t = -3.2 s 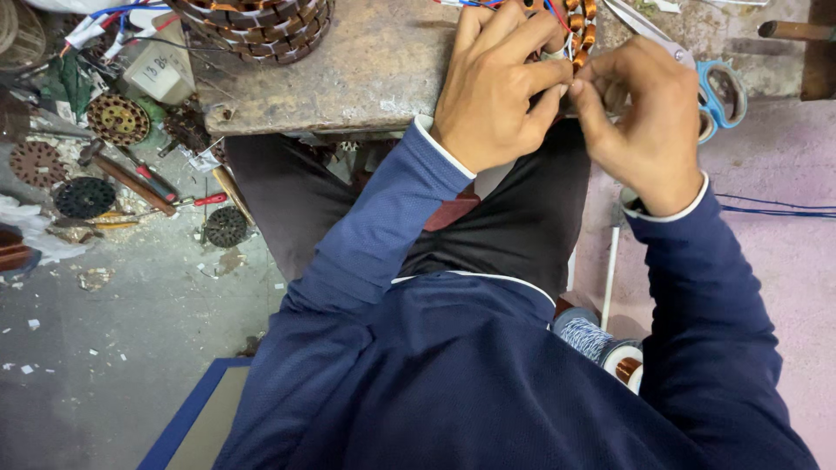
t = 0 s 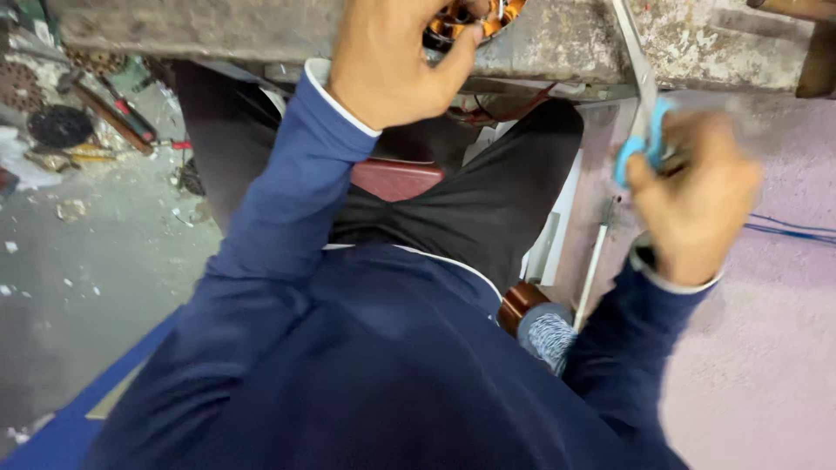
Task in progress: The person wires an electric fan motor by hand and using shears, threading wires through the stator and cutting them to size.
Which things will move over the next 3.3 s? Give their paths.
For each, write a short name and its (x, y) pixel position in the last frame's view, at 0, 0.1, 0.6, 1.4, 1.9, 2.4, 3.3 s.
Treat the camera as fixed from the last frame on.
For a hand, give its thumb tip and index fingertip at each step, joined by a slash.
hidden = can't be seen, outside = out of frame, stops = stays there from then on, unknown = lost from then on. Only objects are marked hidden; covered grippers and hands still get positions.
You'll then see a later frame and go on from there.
copper-wound fan stator with lead wires: hidden (464, 12) outside outside outside outside outside
blue-handled shears: (647, 102) (662, 73) (659, 45) stops
right hand: (621, 147)/(657, 132) (651, 114)/(689, 99) (508, 42)/outside (481, 27)/(478, 6) (481, 21)/(499, 16) (486, 33)/(466, 9) (536, 56)/(556, 39)

